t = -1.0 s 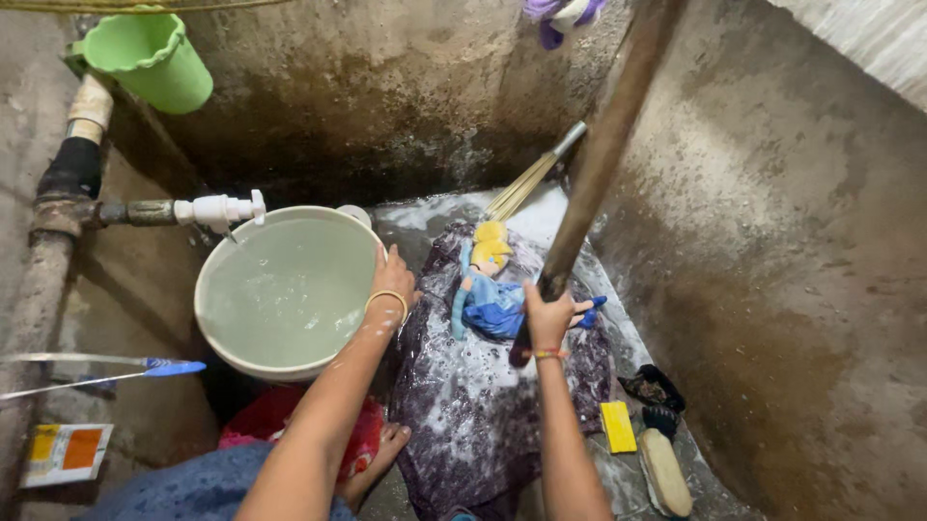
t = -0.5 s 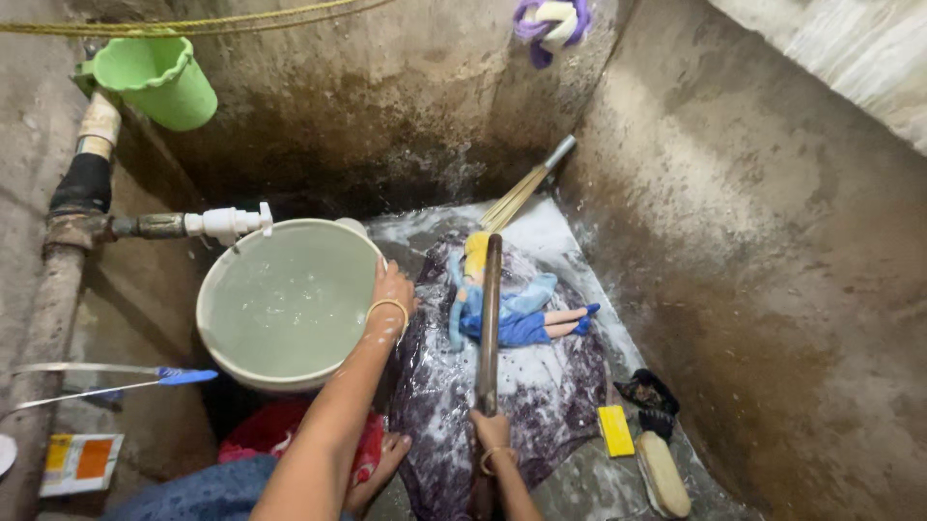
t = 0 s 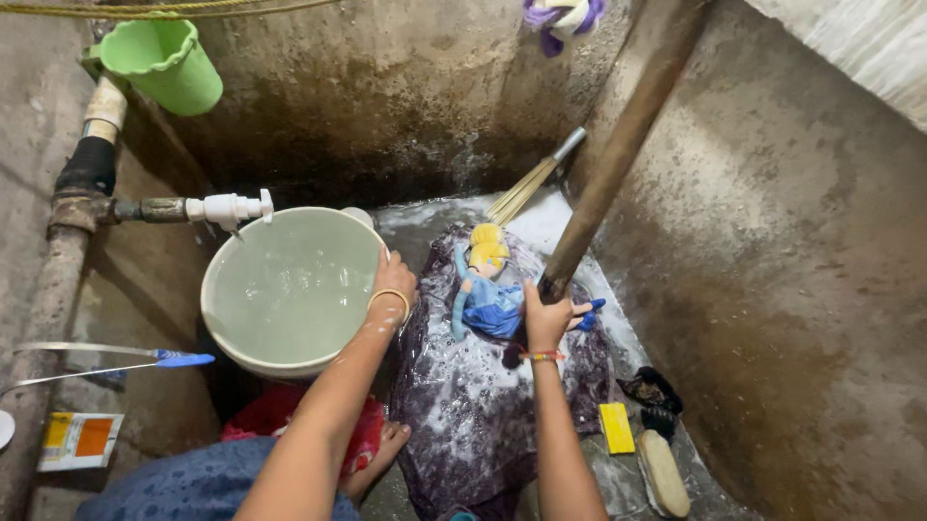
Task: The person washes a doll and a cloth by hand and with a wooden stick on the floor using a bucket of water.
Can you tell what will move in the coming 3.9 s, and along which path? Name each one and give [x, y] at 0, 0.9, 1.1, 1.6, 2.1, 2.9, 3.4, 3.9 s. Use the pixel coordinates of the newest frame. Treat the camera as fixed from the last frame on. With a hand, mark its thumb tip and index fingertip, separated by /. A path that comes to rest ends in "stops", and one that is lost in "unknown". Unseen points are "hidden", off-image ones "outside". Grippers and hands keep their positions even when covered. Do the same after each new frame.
long wooden stick: [610, 171] [589, 183] [633, 184] [507, 350] [558, 247] [600, 185] [445, 373] [631, 190]
right hand: [525, 289]/[533, 295] [525, 298]/[538, 301] [526, 293]/[535, 303] [490, 387]/[494, 393] [502, 335]/[514, 337] [515, 296]/[527, 300] [459, 438]/[473, 422] [513, 311]/[521, 318]

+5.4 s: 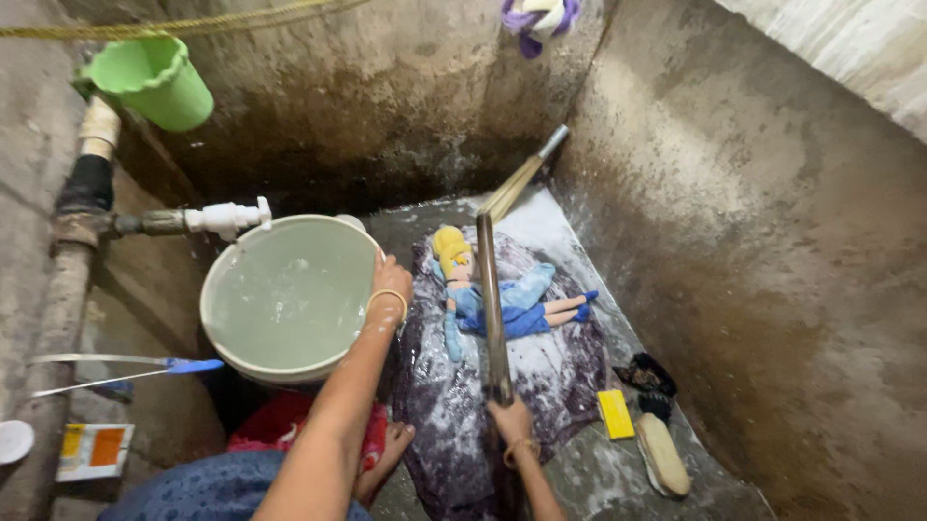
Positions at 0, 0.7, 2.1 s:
long wooden stick: [495, 347] [509, 390] [584, 312]
left hand: [405, 282]/[401, 283] [407, 284]/[402, 283] [471, 288]/[448, 289]
right hand: [488, 399]/[500, 394] [494, 432]/[497, 444] [574, 355]/[602, 348]

